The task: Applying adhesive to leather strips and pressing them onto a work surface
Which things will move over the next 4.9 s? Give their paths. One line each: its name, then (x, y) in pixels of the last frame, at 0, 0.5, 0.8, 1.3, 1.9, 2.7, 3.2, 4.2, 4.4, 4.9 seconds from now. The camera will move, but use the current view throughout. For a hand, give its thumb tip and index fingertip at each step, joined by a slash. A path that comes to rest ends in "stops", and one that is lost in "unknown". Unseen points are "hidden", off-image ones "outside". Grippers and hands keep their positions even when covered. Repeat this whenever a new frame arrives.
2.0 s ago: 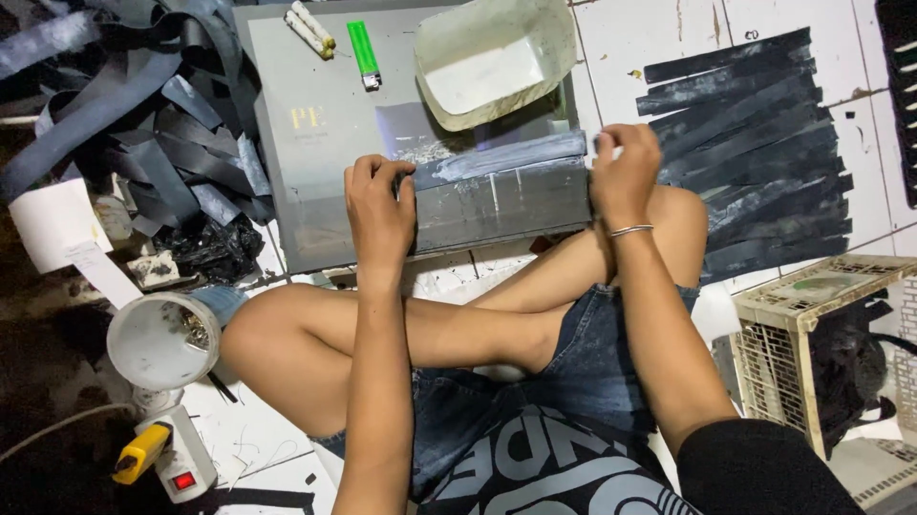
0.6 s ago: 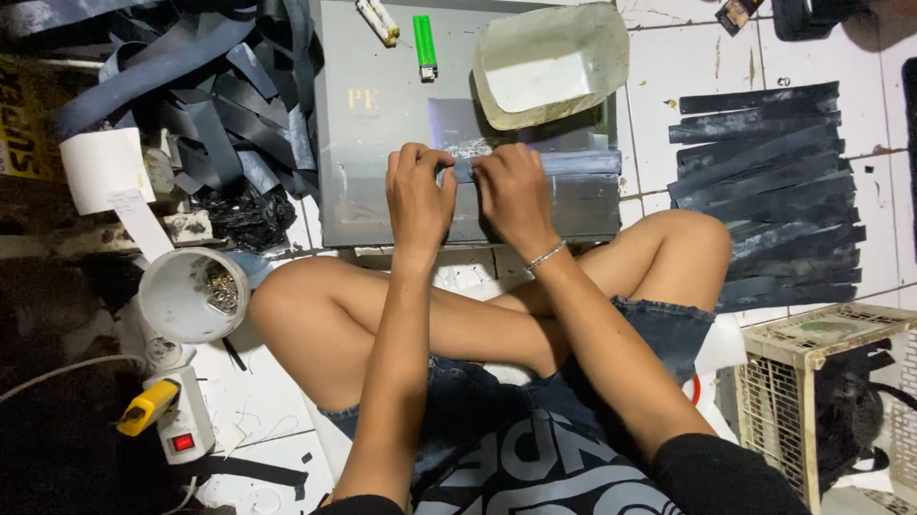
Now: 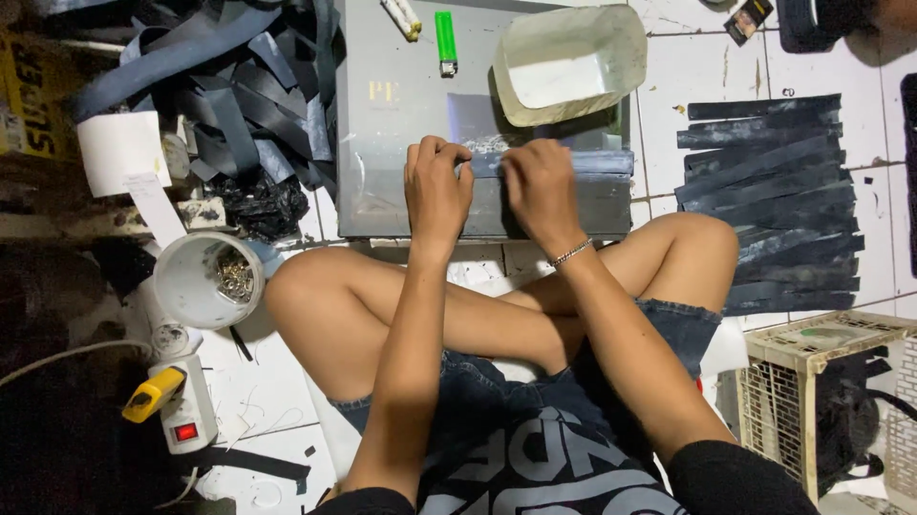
glue-coated dark leather strip: (494, 166) (569, 164) (569, 165) (572, 162) (564, 161) (555, 160) (529, 161) (563, 157) (587, 162) (664, 140)
small dark glue applicator pad: hidden hidden hidden hidden hidden hidden hidden (641, 150) (652, 154) (672, 151)
left hand: (465, 168)/(467, 162) (466, 171)/(466, 164) (466, 171)/(466, 164) (466, 170)/(467, 163) (466, 170)/(466, 163) (461, 168)/(463, 160) (463, 167)/(465, 154) (477, 176)/(481, 161) (499, 186)/(509, 175) (663, 132)/(666, 110)
right hand: (513, 162)/(512, 161) (505, 151)/(503, 151) (499, 154)/(497, 154) (504, 152)/(503, 149) (500, 155)/(502, 158) (501, 167)/(498, 167) (553, 171)/(553, 171) (664, 140)/(657, 135) (677, 141)/(671, 137) (691, 145)/(686, 137)

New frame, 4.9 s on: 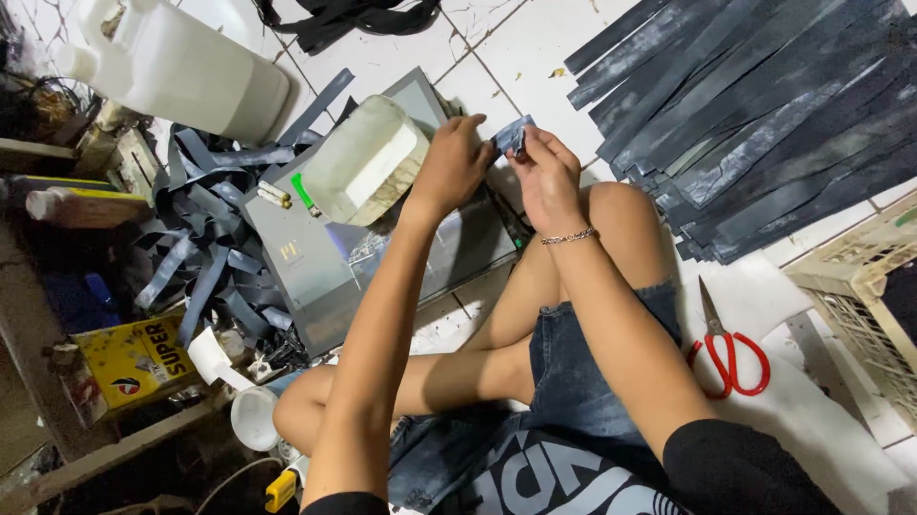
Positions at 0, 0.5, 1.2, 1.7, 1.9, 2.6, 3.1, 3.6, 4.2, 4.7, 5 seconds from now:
glue-coated dark leather strip: (499, 145) (480, 164) (440, 181) (412, 228) (401, 234) (391, 230) (374, 233) (327, 248) (317, 260) (360, 244) (370, 238)
small dark glue applicator pad: (516, 147) (571, 114) (621, 106) (563, 127) (530, 141) (488, 173) (447, 179) (367, 164) (382, 193) (442, 202) (471, 186)
left hand: (485, 143)/(486, 120) (506, 112)/(505, 114) (372, 204)/(380, 208) (336, 263)/(339, 269) (319, 265)/(319, 270) (322, 268)/(304, 271) (313, 265)/(293, 260) (288, 255)/(281, 249) (291, 255)/(282, 249) (329, 258)/(325, 254) (331, 259)/(329, 256)
right hand: (530, 133)/(524, 128) (583, 112)/(578, 106) (633, 106)/(634, 92) (575, 126)/(573, 120) (538, 138)/(539, 130) (493, 168)/(490, 160) (452, 171)/(448, 163) (367, 151)/(366, 154) (374, 186)/(379, 180) (446, 203)/(442, 195) (475, 187)/(473, 185)

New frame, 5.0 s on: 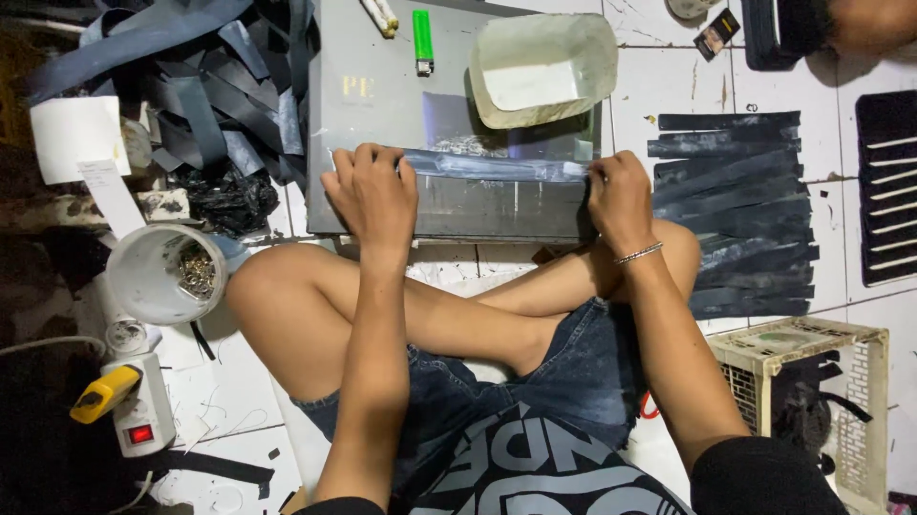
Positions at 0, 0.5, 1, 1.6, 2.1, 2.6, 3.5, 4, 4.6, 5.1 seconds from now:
glue-coated dark leather strip: (477, 167) (486, 163) (487, 163) (484, 157) (480, 160) (483, 161) (489, 150) (497, 144) (513, 147) (501, 153)
small dark glue applicator pad: (589, 172) (598, 168) (607, 165) hidden hidden hidden hidden hidden (624, 157) (635, 169)
left hand: (405, 163)/(403, 159) (407, 161)/(405, 158) (407, 156)/(405, 154) (407, 155)/(406, 152) (406, 157)/(405, 155) (404, 159)/(402, 155) (410, 155)/(402, 141) (418, 165)/(406, 141) (401, 168)/(396, 136) (397, 166)/(376, 145)
right hand: (593, 174)/(593, 172) (603, 160)/(602, 159) (614, 157)/(617, 156) (599, 169)/(600, 172) (599, 166)/(599, 169) (602, 161)/(602, 162) (603, 131)/(600, 131) (597, 145)/(599, 148) (630, 153)/(631, 155) (646, 163)/(646, 159)

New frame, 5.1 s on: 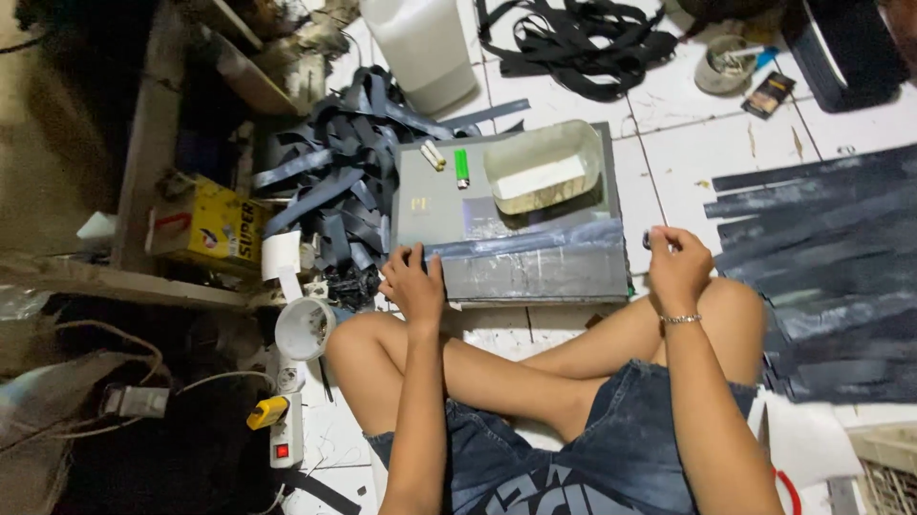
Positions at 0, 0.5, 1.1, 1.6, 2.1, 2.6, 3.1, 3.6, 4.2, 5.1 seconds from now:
glue-coated dark leather strip: (519, 243) (523, 248) (513, 246) (513, 242) (511, 240) stops
small dark glue applicator pad: (648, 240) (649, 240) (636, 235) (632, 233) (630, 231) (626, 228) stops
left hand: (439, 259)/(423, 247) (436, 260)/(422, 249) (430, 254)/(417, 241) (428, 253)/(417, 242) (422, 252)/(416, 244) (422, 251)/(415, 241) (419, 250)/(412, 239) stops
right hand: (656, 234)/(656, 231) (655, 235)/(657, 230) (642, 232)/(645, 225) (639, 229)/(641, 223) (635, 228)/(637, 221) (631, 224)/(633, 218) (629, 223)/(630, 217) stops

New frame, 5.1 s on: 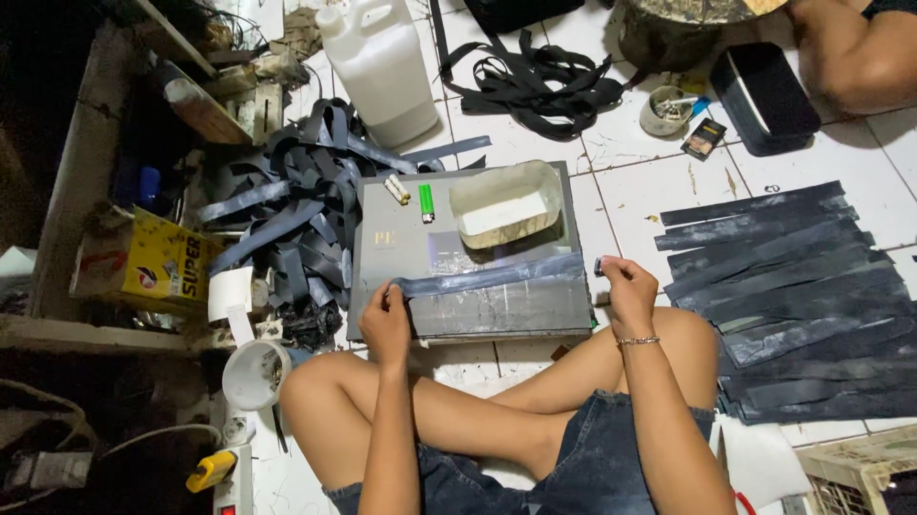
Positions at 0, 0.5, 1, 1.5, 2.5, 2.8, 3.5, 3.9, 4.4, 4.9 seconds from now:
glue-coated dark leather strip: (489, 278) (487, 279) (479, 280) (478, 275) (469, 280) (474, 272) stops
small dark glue applicator pad: (599, 266) (600, 268) (600, 266) (602, 264) (601, 272) (602, 276) (603, 252) (603, 251) (592, 257) (573, 273)
left hand: (396, 288)/(392, 285) (392, 287)/(395, 290) (391, 287)/(396, 292) (377, 288)/(381, 292) (370, 292)/(371, 294) (365, 293)/(372, 297) (362, 288)/(364, 291) (355, 293)/(349, 283) (346, 289)/(374, 305) (376, 298)/(376, 293)
right hand: (602, 263)/(602, 258) (604, 262)/(604, 257) (604, 262)/(606, 257) (606, 264)/(608, 258) (606, 270)/(609, 264) (606, 266)/(609, 263) (614, 252)/(609, 247) (613, 252)/(608, 245) (595, 252)/(597, 245) (578, 269)/(578, 262)

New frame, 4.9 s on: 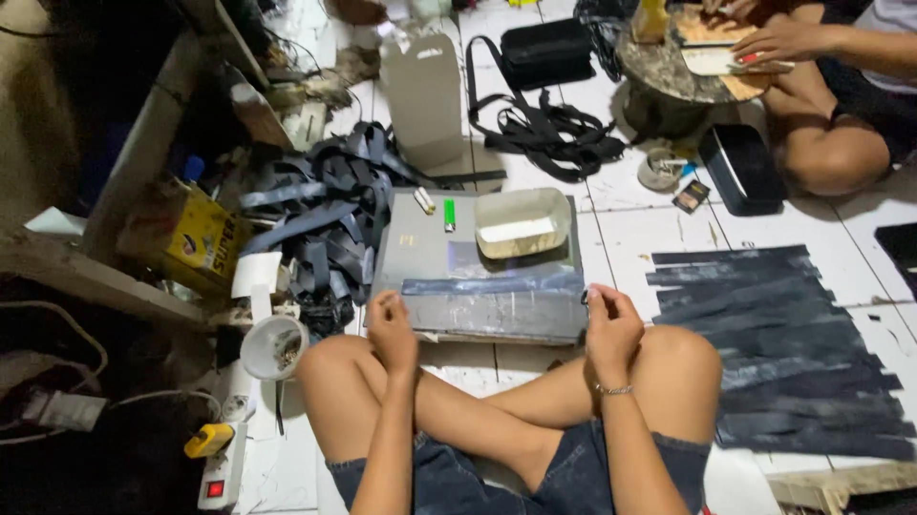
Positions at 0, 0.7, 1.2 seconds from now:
glue-coated dark leather strip: (491, 285) (484, 299) (488, 307)
small dark glue applicator pad: (585, 296) (543, 306) (608, 312)
left hand: (401, 301)/(402, 297) (440, 308)/(440, 303) (384, 308)/(376, 292)
right hand: (589, 293)/(589, 287) (546, 310)/(545, 306) (615, 306)/(616, 304)

